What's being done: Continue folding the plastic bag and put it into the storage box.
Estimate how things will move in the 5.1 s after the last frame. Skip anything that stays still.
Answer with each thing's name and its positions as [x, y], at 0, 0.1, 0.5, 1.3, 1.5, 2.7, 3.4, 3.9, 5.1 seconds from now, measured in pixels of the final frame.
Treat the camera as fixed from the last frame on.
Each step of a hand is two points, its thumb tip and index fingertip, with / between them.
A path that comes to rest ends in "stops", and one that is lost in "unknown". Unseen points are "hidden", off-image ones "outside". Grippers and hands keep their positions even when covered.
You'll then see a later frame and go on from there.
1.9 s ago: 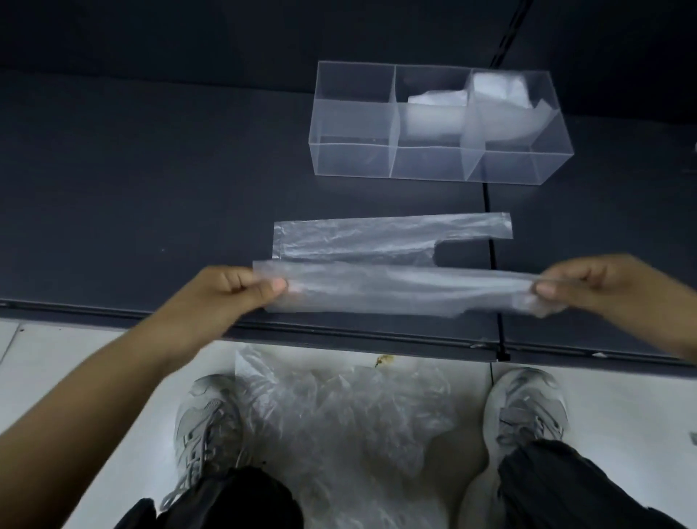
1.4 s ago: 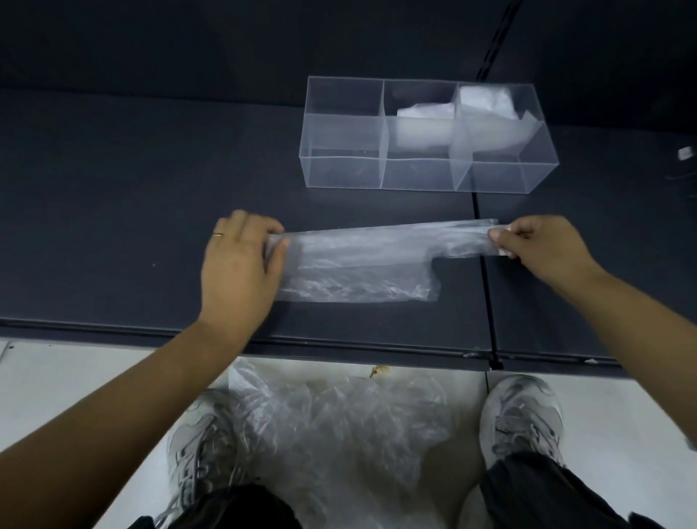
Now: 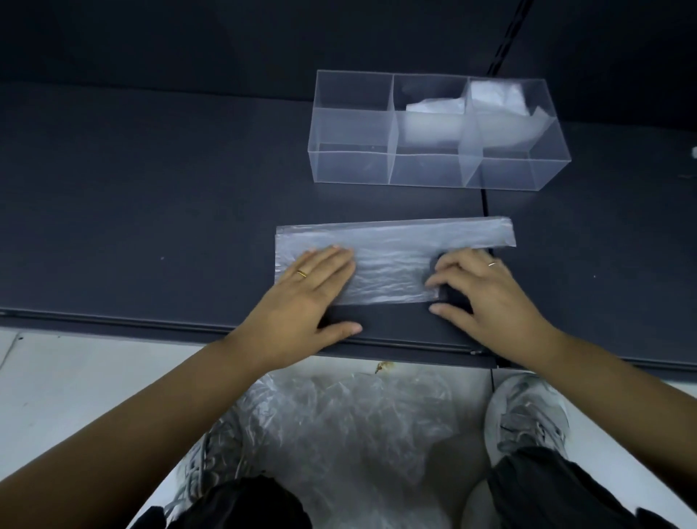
translucent plastic bag: [381, 260] [383, 260] [386, 255] [393, 249] [392, 251] [394, 257] [397, 281] [394, 282] [383, 272]
left hand: [363, 322]/[354, 257] [368, 327]/[360, 256] [347, 283]/[358, 266] [385, 282]/[370, 237] [392, 311]/[372, 249] [424, 275]/[445, 277] [366, 229]/[372, 210] [416, 344]/[417, 337] [368, 261]/[376, 286]
right hand: [431, 304]/[431, 281] [432, 294]/[434, 288] [427, 291]/[433, 247] [428, 248]/[436, 248] [459, 244]/[463, 218] [454, 319]/[430, 267] [424, 313]/[435, 304] [425, 315]/[436, 307] [400, 275]/[406, 279]

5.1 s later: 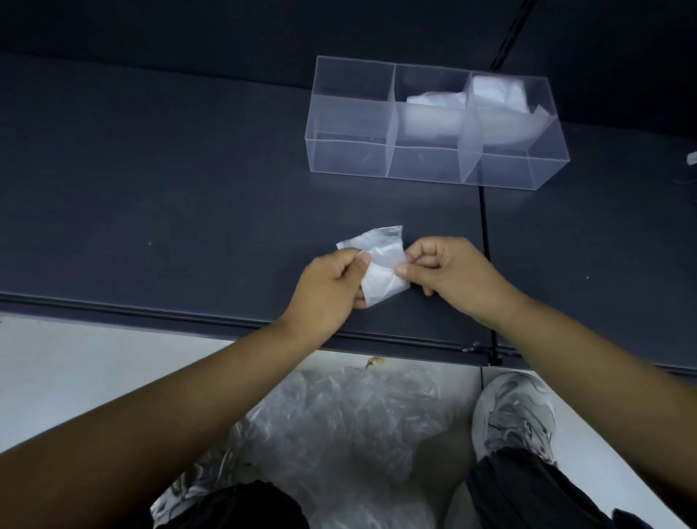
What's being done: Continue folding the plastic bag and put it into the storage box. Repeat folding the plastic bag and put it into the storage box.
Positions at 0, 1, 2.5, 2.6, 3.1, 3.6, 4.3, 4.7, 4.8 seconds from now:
translucent plastic bag: [378, 265] [376, 267] [429, 106] stops
translucent plastic bag: hidden hidden hidden hidden [366, 445] [418, 309] [398, 306] [393, 271] [406, 272]
left hand: [363, 253]/[370, 280] [392, 294]/[352, 235] [334, 281]/[322, 240] [329, 305]/[314, 254] [323, 322]/[311, 269] [369, 281]/[367, 293] [388, 271]/[399, 285] [331, 237]/[321, 281] [351, 274]/[339, 303]
right hand: [394, 269]/[400, 274] [379, 276]/[393, 276] [370, 257]/[383, 265] [339, 422]/[351, 411] [383, 433]/[407, 430] [467, 241]/[447, 276] [389, 280]/[385, 252] [467, 230]/[449, 223] [489, 218]/[470, 209]

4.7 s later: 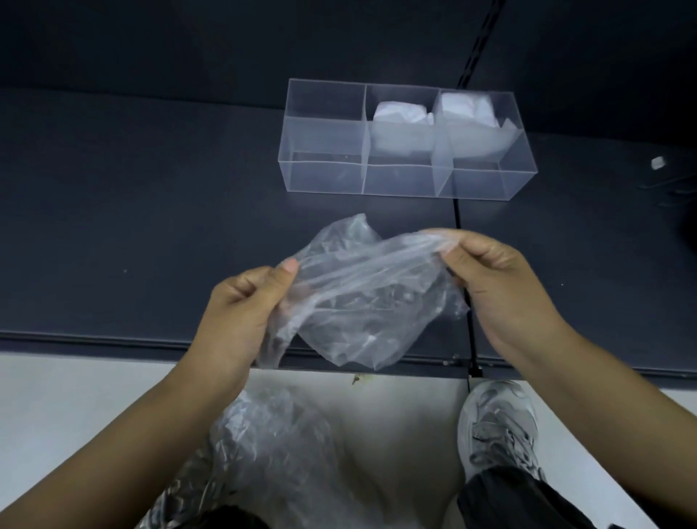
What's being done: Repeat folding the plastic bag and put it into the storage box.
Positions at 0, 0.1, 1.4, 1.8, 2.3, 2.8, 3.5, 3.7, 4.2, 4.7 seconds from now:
translucent plastic bag: [365, 292] [377, 293] [427, 346] [322, 323] [310, 317] [303, 296] [330, 283] [329, 288] [336, 270] [351, 267]
left hand: [300, 262]/[297, 303] [321, 298]/[314, 325] [445, 286]/[426, 222] [288, 240]/[284, 262] [272, 224]/[281, 250] [263, 205]/[269, 226] [233, 260]/[244, 276] [261, 320]/[274, 329] [245, 292]/[246, 308] [262, 312]/[268, 313]
right hand: [438, 246]/[419, 240] [458, 235]/[438, 227] [418, 244]/[420, 246] [470, 247]/[468, 245] [377, 296]/[371, 294] [416, 293]/[419, 313] [410, 319]/[389, 308] [380, 361]/[412, 372] [483, 293]/[474, 327] [510, 312]/[507, 298]

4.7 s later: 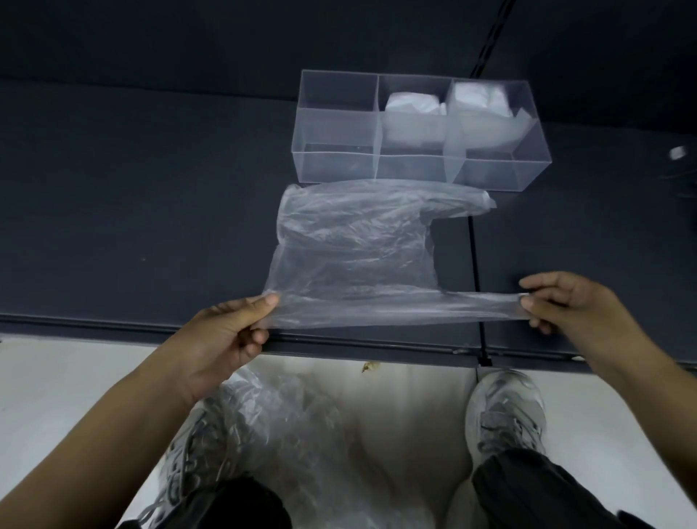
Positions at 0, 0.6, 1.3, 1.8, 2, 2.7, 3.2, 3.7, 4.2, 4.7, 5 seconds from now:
translucent plastic bag: [365, 256] [363, 269] [389, 265] [395, 267] [399, 275] [401, 288] [414, 287] [410, 286] [405, 300] [415, 297] [414, 298]
left hand: [278, 299]/[283, 301] [283, 309]/[268, 348] [294, 250]/[274, 202] [336, 231]/[328, 185] [337, 246]/[328, 200] [333, 261]/[323, 211] [340, 250]/[318, 206] [393, 243]/[398, 202] [327, 252]/[340, 228] [316, 220]/[326, 221] [316, 227]/[311, 225]
right hand: [522, 302]/[520, 288] [553, 295]/[544, 280] [460, 234]/[482, 206] [515, 201]/[531, 211] [515, 204]/[521, 214] [531, 216]/[536, 212] [547, 203]/[546, 196] [576, 136]/[570, 123] [548, 202]/[551, 193] [550, 198]/[553, 190] [532, 206]/[536, 199]

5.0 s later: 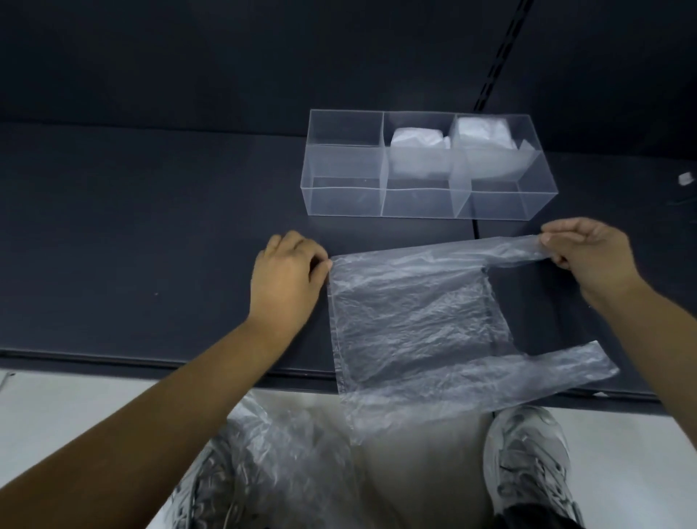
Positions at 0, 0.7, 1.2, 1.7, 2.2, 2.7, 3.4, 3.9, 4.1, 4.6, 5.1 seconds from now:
translucent plastic bag: [423, 330] [426, 333] [452, 321] [435, 325] [396, 307] [394, 304] [391, 312] [391, 304] [394, 299] [385, 295] [395, 291]
left hand: [323, 259]/[318, 257] [326, 261]/[296, 249] [351, 275]/[349, 257] [371, 372]/[381, 370] [301, 276]/[304, 281] [332, 290]/[340, 274] [348, 352]/[327, 291] [379, 371]/[367, 309] [359, 346]/[369, 320] [311, 288]/[317, 290] [411, 352]/[395, 285]
right hand: [540, 235]/[543, 229] [546, 237]/[541, 231] [551, 236]/[573, 213] [480, 398]/[466, 384] [540, 310]/[544, 338] [517, 293]/[534, 294] [438, 308]/[458, 261] [448, 334]/[451, 342] [456, 318]/[468, 314] [444, 284]/[452, 303] [456, 282]/[463, 266]

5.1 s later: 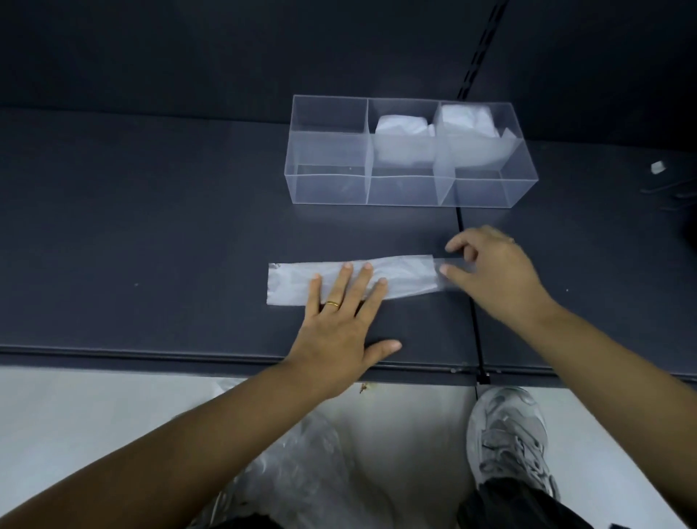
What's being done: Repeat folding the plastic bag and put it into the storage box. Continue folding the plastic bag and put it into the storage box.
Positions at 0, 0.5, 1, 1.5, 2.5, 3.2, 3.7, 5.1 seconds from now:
translucent plastic bag: [381, 278] [397, 284] [391, 294] [370, 294] [361, 283] [350, 275] [347, 240] [393, 154]
left hand: [397, 337]/[381, 272] [381, 337]/[379, 286] [435, 313]/[454, 307] [371, 280]/[383, 292] [351, 257]/[366, 265] [348, 287]/[341, 249] [376, 256]/[321, 210] [277, 363]/[260, 306]
right hand: [441, 269]/[447, 253] [489, 296]/[497, 300] [479, 275]/[464, 267] [403, 321]/[411, 309] [374, 293]/[381, 291] [363, 265]/[388, 276] [361, 251]/[371, 241] [330, 515]/[345, 453]

